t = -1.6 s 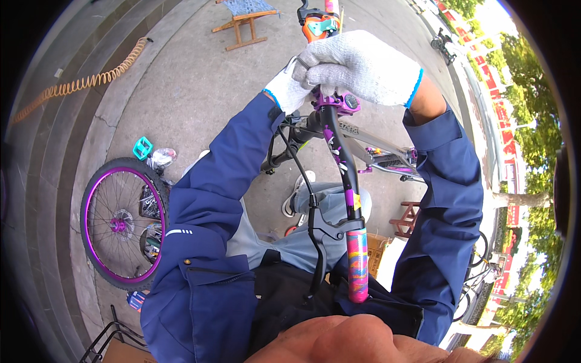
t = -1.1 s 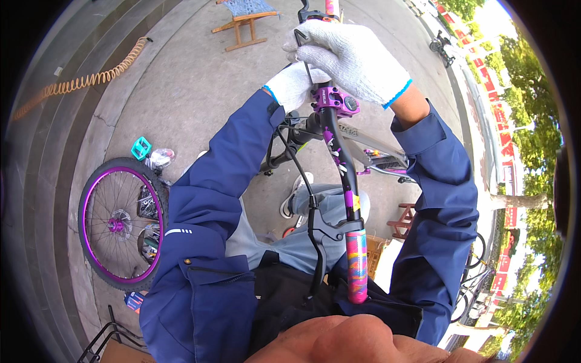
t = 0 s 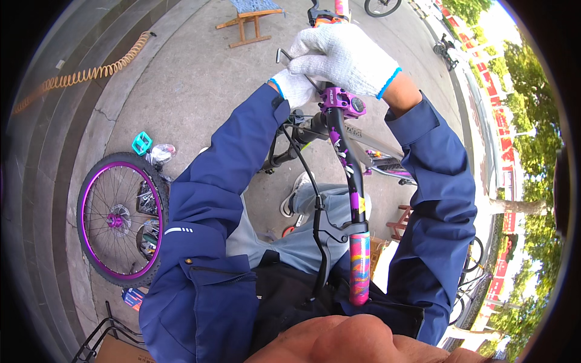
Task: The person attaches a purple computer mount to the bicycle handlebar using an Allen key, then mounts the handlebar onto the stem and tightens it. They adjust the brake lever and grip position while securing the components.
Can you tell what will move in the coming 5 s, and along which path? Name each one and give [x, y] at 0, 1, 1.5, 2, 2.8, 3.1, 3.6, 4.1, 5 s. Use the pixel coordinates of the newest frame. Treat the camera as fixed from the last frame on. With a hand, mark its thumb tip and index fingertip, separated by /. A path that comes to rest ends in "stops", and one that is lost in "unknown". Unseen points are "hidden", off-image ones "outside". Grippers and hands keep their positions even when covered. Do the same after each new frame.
right hand: [300, 68]/[294, 52] [281, 50]/[287, 36] [264, 79]/[263, 66] [280, 63]/[268, 44] [271, 75]/[262, 59] [279, 39]/[280, 38] [264, 78]/[252, 70] [288, 55]/[279, 43] [275, 67]/[272, 44]

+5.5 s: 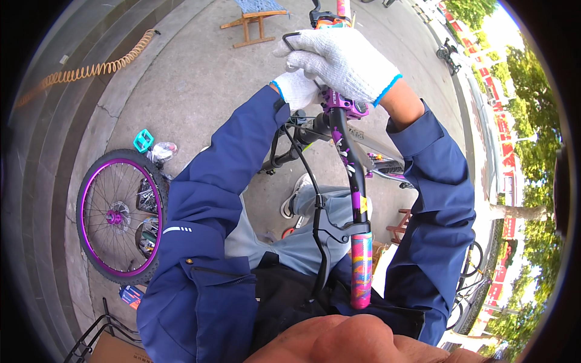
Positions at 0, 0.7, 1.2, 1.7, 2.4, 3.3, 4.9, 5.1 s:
L-shaped Allen key: [298, 54] hidden hidden hidden hidden hidden [307, 71] [304, 70]
left hand: [325, 52]/[339, 55] [349, 72]/[347, 86] [350, 73]/[349, 88] [353, 74]/[350, 87] [344, 93]/[347, 91] [331, 122]/[330, 101] [330, 116]/[323, 110] [328, 118]/[325, 109]
right hand: [292, 60]/[286, 48] [368, 189]/[376, 185] [346, 271]/[349, 260] [353, 268]/[351, 259] [363, 262]/[362, 261] [357, 268]/[359, 259] [308, 70]/[296, 67] [301, 80]/[305, 75]

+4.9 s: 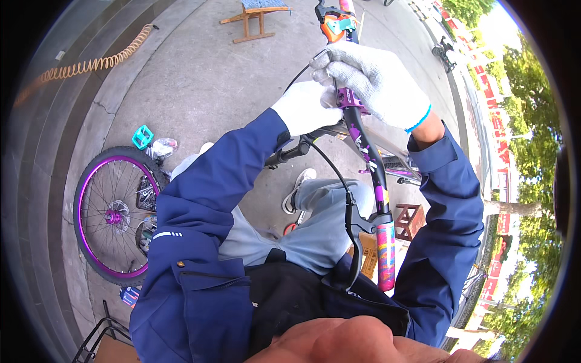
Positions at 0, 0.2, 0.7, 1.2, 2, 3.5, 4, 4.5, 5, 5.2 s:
L-shaped Allen key: [329, 69] [324, 67] [306, 69] [301, 62] [300, 61] [300, 62] [308, 64] [304, 70] [340, 46] [339, 53]
left hand: [342, 113]/[333, 106] [339, 115]/[334, 105] [308, 107]/[318, 84] [283, 49]/[284, 55] [299, 37]/[281, 57] [290, 63]/[293, 57] [320, 53]/[275, 85] [291, 66]/[284, 52] [328, 34]/[298, 50] [336, 41]/[313, 46]
right hand: [331, 68]/[317, 64] [322, 77]/[324, 72] [315, 90]/[308, 79] [303, 85]/[319, 71] [298, 81]/[316, 69] [298, 88]/[312, 68] [310, 82]/[313, 70] [309, 87]/[313, 74] [343, 66]/[338, 61] [341, 69]/[338, 66]

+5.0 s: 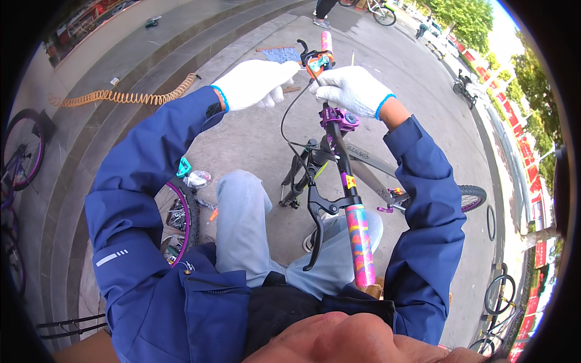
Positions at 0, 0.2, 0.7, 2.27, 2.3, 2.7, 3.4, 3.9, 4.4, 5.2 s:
L-shaped Allen key: [314, 77] [315, 82] [314, 83] [311, 74] [311, 77] [303, 84] [316, 88] [307, 63] [307, 217] hidden
left hand: [296, 68]/[288, 86] [300, 71]/[296, 81] [309, 67]/[304, 88] [307, 79]/[315, 68] [305, 79]/[312, 68] [307, 65]/[280, 92] [308, 82]/[300, 97] [291, 90]/[290, 91] [323, 109]/[334, 116] [316, 128]/[317, 124]
right hand: [319, 92]/[319, 91] [320, 96]/[321, 96] [317, 94]/[319, 96] [314, 94]/[325, 88] [313, 95]/[324, 88] [309, 98]/[320, 90] [315, 99]/[323, 96] [313, 82]/[311, 76] [320, 238]/[327, 209] [417, 189]/[425, 180]

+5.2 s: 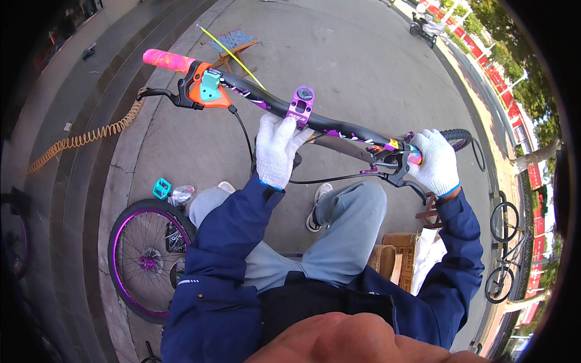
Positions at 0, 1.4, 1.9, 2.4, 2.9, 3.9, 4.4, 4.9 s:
L-shaped Allen key: hidden [399, 137] [398, 178] [397, 155] [341, 88] [294, 106] [271, 117] [276, 84]
black and purple bicycle handlebar with pink grips: [299, 114] [297, 119] [306, 130] [303, 123] [302, 115] stops
left hand: [289, 120]/[289, 114] [282, 90]/[287, 96] [292, 94]/[299, 107] [291, 91]/[299, 104] [282, 88]/[298, 95] [279, 93]/[293, 89] [286, 90]/[295, 94] [288, 89]/[297, 95]
right hand: [410, 156]/[416, 145] [409, 187]/[404, 147] [384, 193]/[395, 193] [396, 162]/[393, 160] [345, 83]/[328, 58] [283, 121]/[253, 124] [265, 115]/[252, 106] [268, 99]/[259, 84]

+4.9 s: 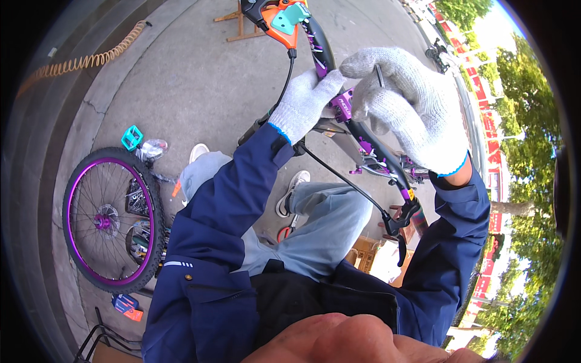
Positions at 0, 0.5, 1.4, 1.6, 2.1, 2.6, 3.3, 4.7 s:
L-shaped Allen key: [379, 80] [353, 132] [391, 125] [424, 119] hidden hidden hidden [374, 140]
right hand: [366, 93]/[348, 65] [356, 143]/[339, 115] [363, 135]/[356, 113] [420, 133]/[410, 122] [387, 201]/[400, 193] [392, 193]/[399, 189] [396, 194]/[400, 189] [374, 138]/[353, 113]

